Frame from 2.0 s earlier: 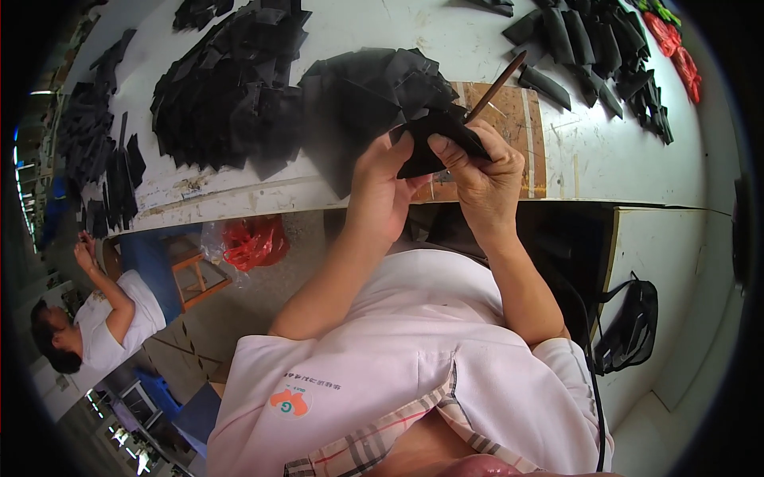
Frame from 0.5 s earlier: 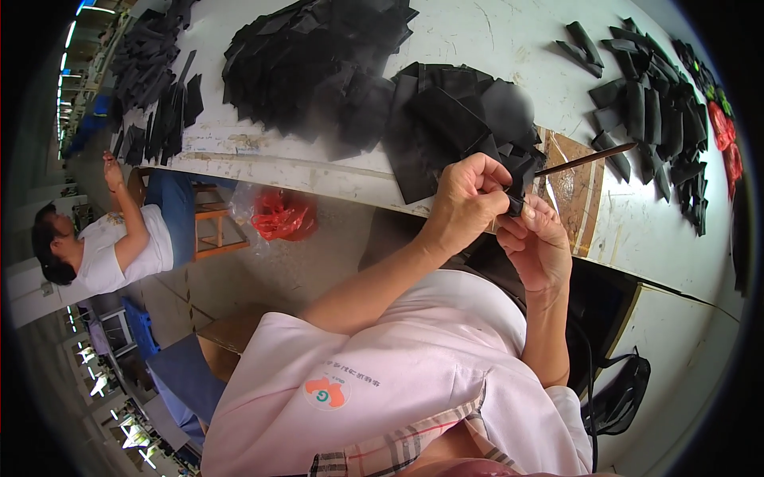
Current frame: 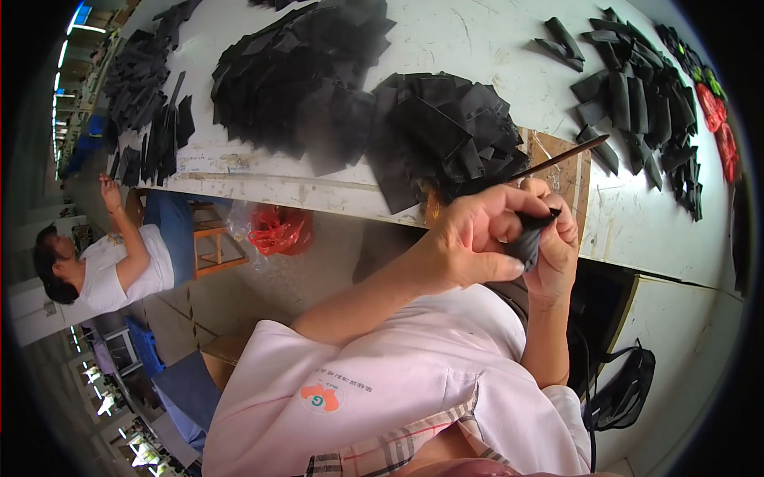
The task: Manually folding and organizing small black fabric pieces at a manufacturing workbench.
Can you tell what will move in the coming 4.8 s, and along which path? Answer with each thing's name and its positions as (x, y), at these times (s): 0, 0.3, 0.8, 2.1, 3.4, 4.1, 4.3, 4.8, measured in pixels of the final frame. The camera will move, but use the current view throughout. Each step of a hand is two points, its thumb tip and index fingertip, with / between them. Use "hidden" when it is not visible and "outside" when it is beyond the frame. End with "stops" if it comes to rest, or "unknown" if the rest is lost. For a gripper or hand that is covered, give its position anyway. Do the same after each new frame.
small black fabric piece: (529, 238) (544, 193) (548, 149) (569, 166) (542, 141) hidden hidden hidden
small black fabric piece: hidden hidden hidden hidden hidden (483, 212) (491, 203) (502, 197)
left hand: (515, 255)/(531, 215) (535, 196)/(537, 181) (525, 127)/(543, 132) (576, 176)/(576, 167) (531, 140)/(520, 126) (452, 205)/(460, 153) (461, 189)/(456, 158) (487, 188)/(489, 194)
right hand: (548, 228)/(536, 223) (561, 188)/(560, 195) (569, 134)/(558, 159) (535, 178)/(542, 187) (532, 169)/(547, 179) (506, 189)/(485, 204) (485, 200)/(489, 211) (513, 213)/(521, 202)

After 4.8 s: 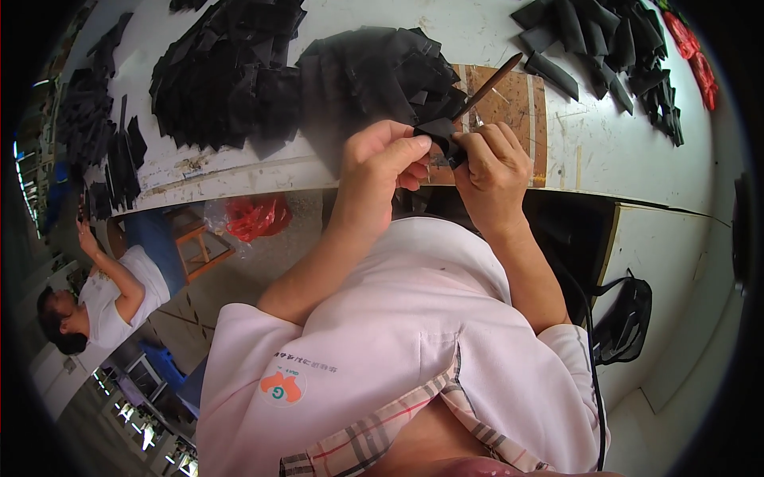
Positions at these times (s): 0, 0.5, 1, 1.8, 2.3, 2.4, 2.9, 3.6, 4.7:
small black fabric piece: (441, 141) (436, 144) (445, 134) (454, 217) (489, 128) (509, 107) (482, 86) (502, 84) (476, 80)
left hand: (418, 135)/(424, 141) (432, 142)/(433, 140) (431, 141)/(427, 119) (422, 232)/(496, 155) (480, 112)/(480, 86) (485, 83)/(492, 55) (472, 82)/(464, 48) (509, 96)/(509, 80) (476, 57)/(481, 47)
right hand: (459, 156)/(463, 143) (439, 179)/(452, 147) (457, 144)/(459, 132) (491, 173)/(472, 170) (510, 103)/(516, 113) (532, 67)/(525, 97) (483, 71)/(481, 100) (477, 111)/(491, 112) (466, 117)/(472, 117)

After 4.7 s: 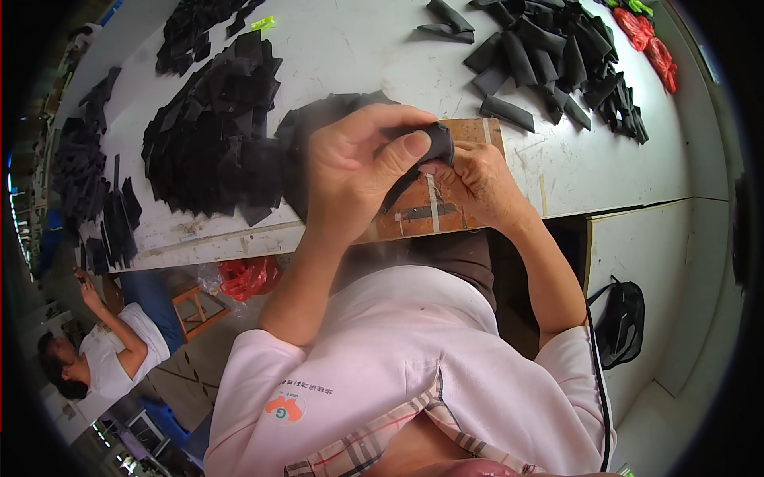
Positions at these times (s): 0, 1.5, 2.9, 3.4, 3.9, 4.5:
small black fabric piece: hidden hidden (398, 189) (399, 192) (409, 196) (429, 185)
left hand: (418, 133)/(423, 120) (351, 151)/(341, 141) (380, 191)/(386, 185) (378, 194)/(381, 184) (395, 192)/(397, 186) (421, 191)/(419, 183)
right hand: (426, 175)/(432, 173) (445, 172)/(433, 197) (419, 207)/(420, 194) (417, 206)/(424, 206) (423, 218)/(431, 198) (434, 185)/(437, 185)

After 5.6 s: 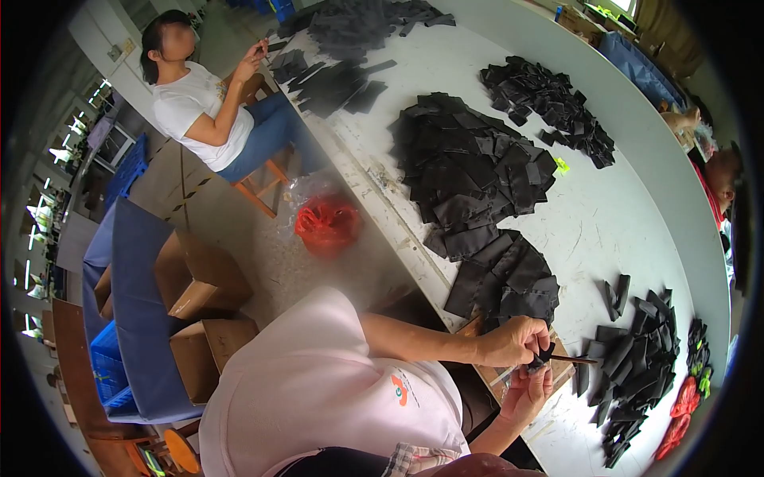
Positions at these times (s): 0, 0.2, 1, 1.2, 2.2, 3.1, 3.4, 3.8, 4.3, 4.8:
small black fabric piece: (541, 355) (539, 379) (543, 371) (545, 372) (583, 358) (572, 360) (570, 360) (577, 348) (562, 357) (563, 358)
left hand: (531, 354)/(543, 345) (525, 384)/(554, 375) (536, 364)/(545, 362) (541, 364)/(547, 360) (585, 341)/(588, 343) (565, 350)/(566, 350) (564, 348)/(565, 350) (568, 339)/(580, 340) (551, 346)/(556, 344) (552, 346)/(556, 353)
right hand: (543, 370)/(540, 366) (545, 385)/(546, 372) (547, 375)/(540, 381) (548, 377)/(540, 380) (581, 360)/(580, 354) (564, 360)/(564, 353) (564, 360)/(563, 354) (578, 352)/(569, 353) (561, 353)/(552, 356) (561, 354)/(551, 354)

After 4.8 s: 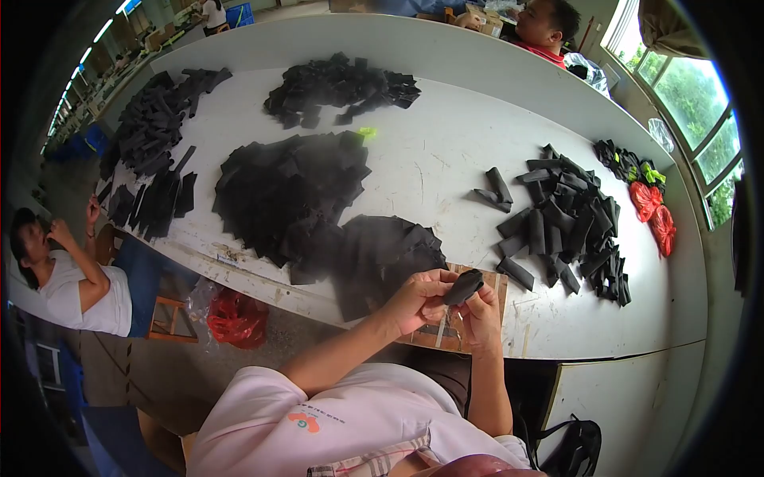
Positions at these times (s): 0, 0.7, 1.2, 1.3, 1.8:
left hand: (452, 284)/(463, 284) (440, 319)/(446, 322) stops
right hand: (467, 282)/(459, 289) (464, 319)/(457, 325) (418, 348)/(428, 309) (417, 346)/(427, 309) (413, 343)/(427, 308)

